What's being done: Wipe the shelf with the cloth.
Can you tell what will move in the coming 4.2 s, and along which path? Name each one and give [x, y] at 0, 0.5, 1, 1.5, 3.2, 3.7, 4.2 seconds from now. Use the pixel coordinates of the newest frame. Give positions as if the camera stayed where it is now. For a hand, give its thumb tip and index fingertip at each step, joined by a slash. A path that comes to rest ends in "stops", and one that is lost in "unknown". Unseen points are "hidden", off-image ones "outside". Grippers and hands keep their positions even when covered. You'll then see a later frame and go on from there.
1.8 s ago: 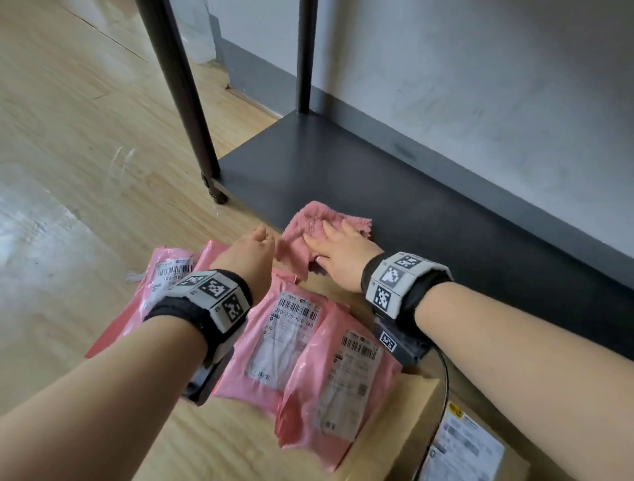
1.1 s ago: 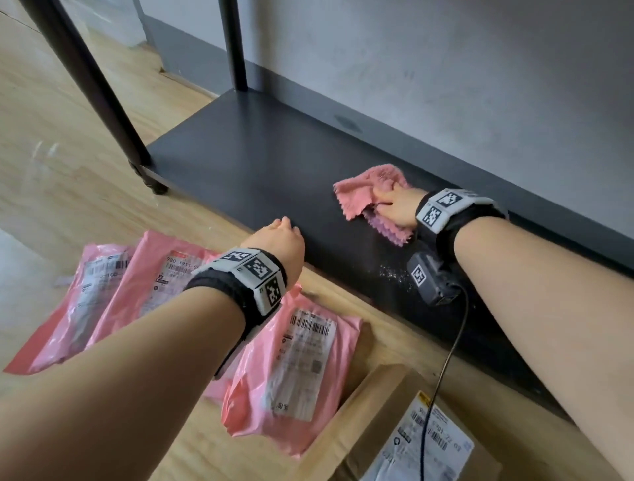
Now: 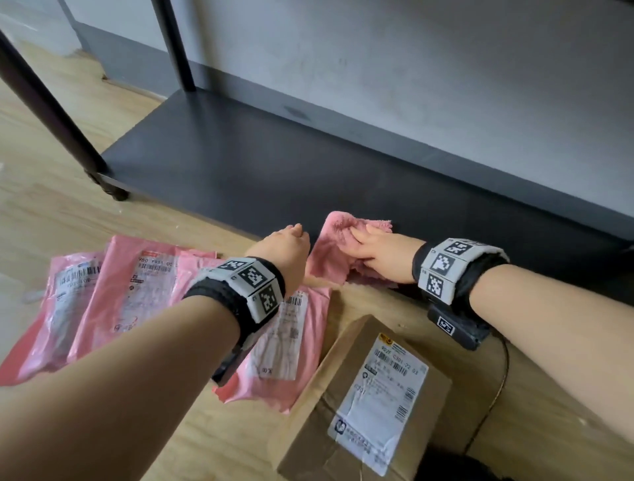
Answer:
pink cleaning cloth: [342, 248] [389, 171] [350, 224] [418, 236] [498, 217] [501, 252] [541, 311]
left hand: [289, 253]/[305, 232] [303, 253]/[317, 220] [299, 248]/[311, 237] [367, 251]/[373, 226] unknown
right hand: [364, 255]/[337, 238] [404, 182]/[391, 164] [364, 236]/[345, 208] [439, 251]/[414, 221] [510, 226]/[499, 207] [507, 268]/[497, 240] [548, 325]/[537, 303]

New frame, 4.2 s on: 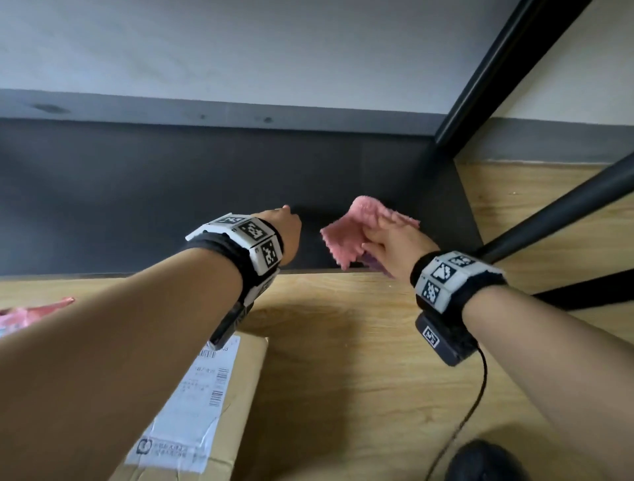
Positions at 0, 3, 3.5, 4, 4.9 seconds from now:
pink cleaning cloth: [361, 231] hidden hidden [284, 243] outside

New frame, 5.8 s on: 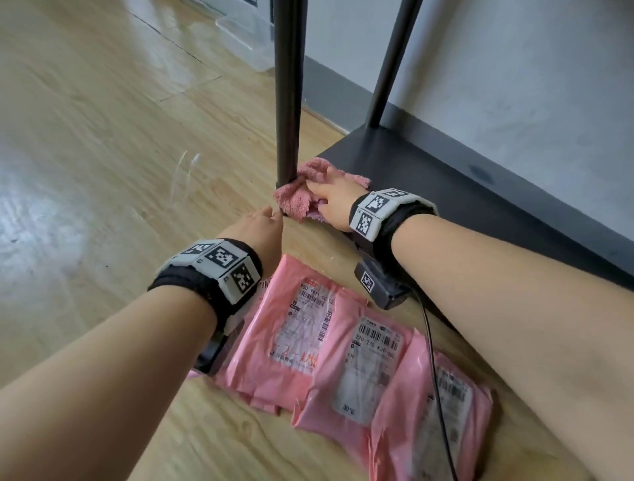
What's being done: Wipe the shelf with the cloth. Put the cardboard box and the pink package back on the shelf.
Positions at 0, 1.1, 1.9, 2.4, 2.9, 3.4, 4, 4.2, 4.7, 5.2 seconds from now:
pink package with white label: [434, 417] [434, 417] [434, 417] [434, 417] [434, 417] [434, 417] [434, 417] [434, 417] [438, 446] outside
left hand: [266, 233]/[277, 208] outside/[535, 440] outside outside outside outside outside [537, 392]/[533, 338] [426, 431]/[423, 375] [559, 448]/[569, 376]
right hand: [315, 204]/[304, 184] outside outside outside outside outside outside [629, 459]/[624, 404] [440, 458]/[458, 403] outside/[621, 467]

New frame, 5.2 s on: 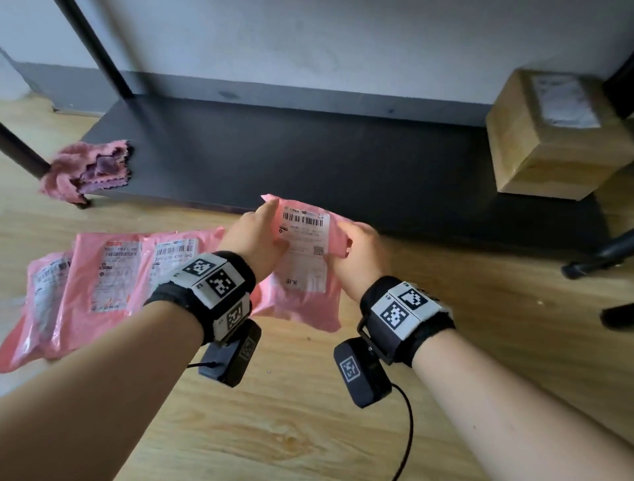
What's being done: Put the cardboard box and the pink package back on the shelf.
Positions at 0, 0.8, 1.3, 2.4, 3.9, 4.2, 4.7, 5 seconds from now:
pink package with white label: [301, 260] [411, 187] [423, 161] [440, 141] stops
pink package with white label: [176, 258] [176, 258] [176, 258] [176, 258] [308, 166] [341, 143] [351, 125] [349, 126]
left hand: [281, 236]/[273, 190] [391, 195]/[397, 167] [404, 190]/[411, 159] [354, 160]/[350, 153] [275, 187]/[277, 148] [313, 185]/[318, 161] [317, 173]/[328, 143] [316, 171]/[325, 145]
right hand: [332, 247]/[326, 226] [441, 183]/[429, 163] [446, 192]/[434, 160] [399, 161]/[390, 148] [332, 166]/[327, 142] [349, 172]/[347, 146] [357, 161]/[355, 126] [354, 159]/[347, 128]

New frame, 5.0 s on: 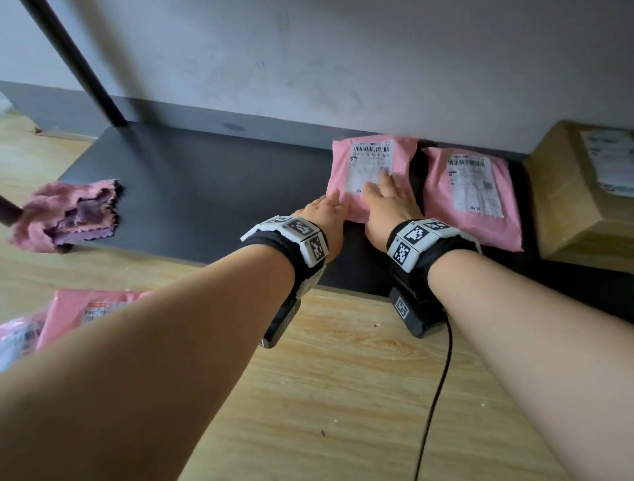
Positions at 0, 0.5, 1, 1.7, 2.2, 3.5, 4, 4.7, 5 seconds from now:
pink package with orange writing on label: [87, 309] [87, 309] [101, 358] [133, 280] [239, 196] [272, 169] stops
pink package with white label: [18, 339] [18, 339] [18, 339] [18, 339] [18, 339] [18, 339] [60, 373] [155, 193] [187, 148]
left hand: [333, 228]/[342, 195] [169, 240]/[178, 226] [58, 356]/[61, 327] [67, 278]/[87, 260] [225, 246]/[230, 217] [33, 262]/[55, 258] [15, 385]/outside [82, 205]/[89, 177] [135, 228]/[146, 195]
right hand: [377, 216]/[369, 178] [233, 241]/[228, 199] [145, 353]/[147, 328] [189, 286]/[184, 265] [260, 239]/[263, 212] [106, 278]/[120, 254] [56, 378]/[72, 324] [161, 199]/[170, 170] [167, 203]/[167, 179]

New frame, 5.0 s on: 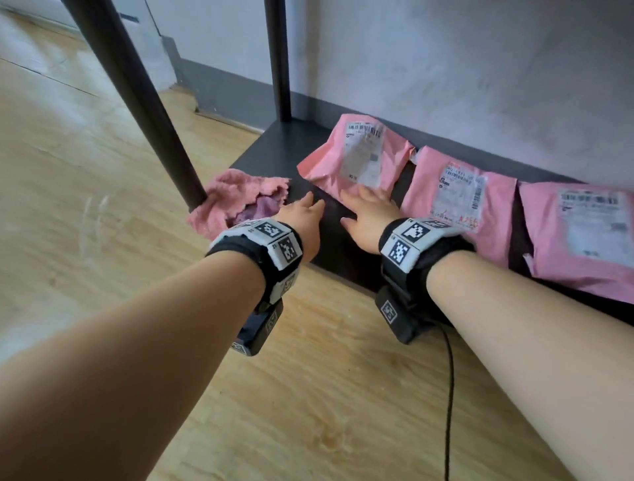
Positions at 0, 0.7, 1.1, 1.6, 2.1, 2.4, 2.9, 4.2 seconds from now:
pink cleaning cloth: [238, 201] [238, 201] [238, 201] [238, 201] [238, 201] [238, 201] [238, 201] [343, 299]
left hand: [307, 236]/[318, 202] [308, 200]/[328, 154] [364, 216]/[364, 205] [459, 243]/[448, 233] [614, 290]/[618, 265] outside [510, 268]/[494, 259] [323, 307]/[344, 293]
right hand: [340, 217]/[339, 189] [355, 192]/[355, 165] [408, 222]/[411, 208] [547, 266]/[547, 268] outside outside [612, 273]/[610, 243] [378, 310]/[368, 271]

